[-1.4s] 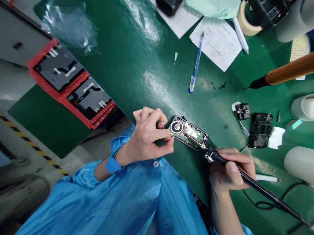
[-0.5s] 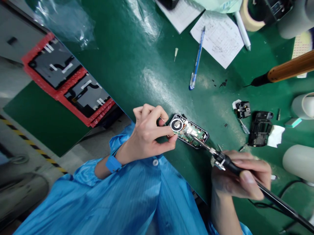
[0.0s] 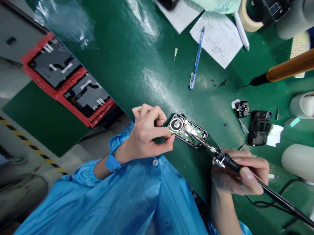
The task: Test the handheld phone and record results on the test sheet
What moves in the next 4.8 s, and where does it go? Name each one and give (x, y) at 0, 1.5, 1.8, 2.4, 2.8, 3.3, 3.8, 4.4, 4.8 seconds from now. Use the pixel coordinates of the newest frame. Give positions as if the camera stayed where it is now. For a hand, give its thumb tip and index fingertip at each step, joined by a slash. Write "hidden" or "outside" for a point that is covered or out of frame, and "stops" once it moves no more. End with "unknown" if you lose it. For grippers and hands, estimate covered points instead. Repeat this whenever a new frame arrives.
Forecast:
opened black handheld phone with exposed circuit board: (188, 131) (188, 130) (188, 130) (188, 129) (188, 130) (188, 130) (188, 130) (180, 136) (179, 135)
black soldering iron: (240, 170) (231, 168) (231, 170) (229, 169) (227, 169) (239, 170) (234, 136) (231, 146) (233, 164)
coil of solder wire: (160, 121) (162, 121) (163, 121) (163, 120) (163, 121) (161, 119) (154, 142) (169, 131) hidden
left hand: (171, 130)/(164, 138) (169, 129)/(163, 138) (171, 129)/(164, 138) (172, 129)/(165, 138) (174, 130)/(166, 138) (177, 127)/(172, 131) (178, 138)/(151, 142) (174, 126)/(165, 132) (168, 137)/(164, 144)
right hand: (238, 166)/(232, 164) (222, 154)/(219, 155) (223, 159)/(221, 159) (221, 159)/(220, 158) (219, 159)/(218, 158) (244, 167)/(235, 170) (237, 147)/(239, 131) (237, 162)/(237, 142) (235, 170)/(237, 156)

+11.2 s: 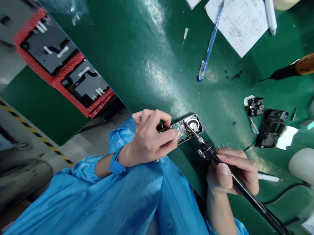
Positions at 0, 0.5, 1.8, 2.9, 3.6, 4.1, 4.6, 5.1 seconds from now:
black soldering iron: (226, 170) (226, 170) (229, 169) (230, 169) (232, 173) (229, 170) (228, 170) (236, 174)
right hand: (218, 160)/(219, 156) (219, 160)/(218, 157) (222, 157)/(220, 156) (222, 157)/(220, 157) (225, 162)/(222, 160) (222, 159)/(220, 156) (221, 160)/(220, 157) (230, 163)/(225, 163)

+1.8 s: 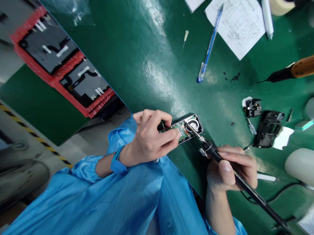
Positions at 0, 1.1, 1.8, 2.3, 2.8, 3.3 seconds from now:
black soldering iron: (228, 168) (229, 168) (230, 172) (228, 169) (227, 170) (235, 173)
right hand: (221, 157)/(219, 156) (221, 156)/(219, 156) (224, 162)/(221, 159) (221, 158)/(219, 156) (220, 159)/(219, 157) (229, 162)/(224, 162)

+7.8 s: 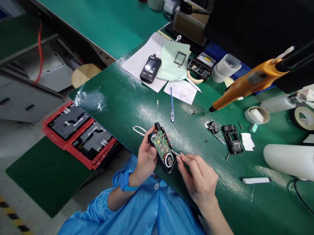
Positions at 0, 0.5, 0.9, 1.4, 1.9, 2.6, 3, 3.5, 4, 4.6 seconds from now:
metal tweezers: (178, 155) (178, 154) (178, 154) (179, 153) (180, 152) (182, 153) (183, 151) (186, 158) (181, 159) (180, 160)
left hand: (153, 146)/(157, 127) (155, 146)/(156, 128) (154, 145)/(155, 129) (154, 145)/(155, 129) (154, 145)/(153, 128) (151, 141)/(156, 126) (152, 144)/(155, 127) (146, 136)/(160, 133) (147, 136)/(162, 135) (148, 135)/(163, 136)
right hand: (181, 157)/(178, 159) (182, 156)/(178, 159) (180, 155)/(178, 157) (181, 152)/(179, 158) (182, 152)/(179, 157) (184, 153)/(183, 156) (187, 152)/(185, 154) (185, 158)/(181, 158) (179, 159)/(180, 162) (178, 160)/(179, 163)

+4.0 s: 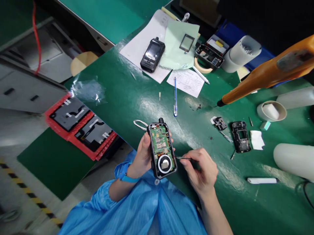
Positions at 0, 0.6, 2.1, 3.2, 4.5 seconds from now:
opened black handheld phone with exposed circuit board: (162, 149) (162, 150) (162, 149) (161, 148) (170, 153)
left hand: (146, 132)/(164, 130) (147, 131)/(165, 132) (149, 130)/(166, 132) (150, 129)/(166, 131) (165, 147)/(166, 127)

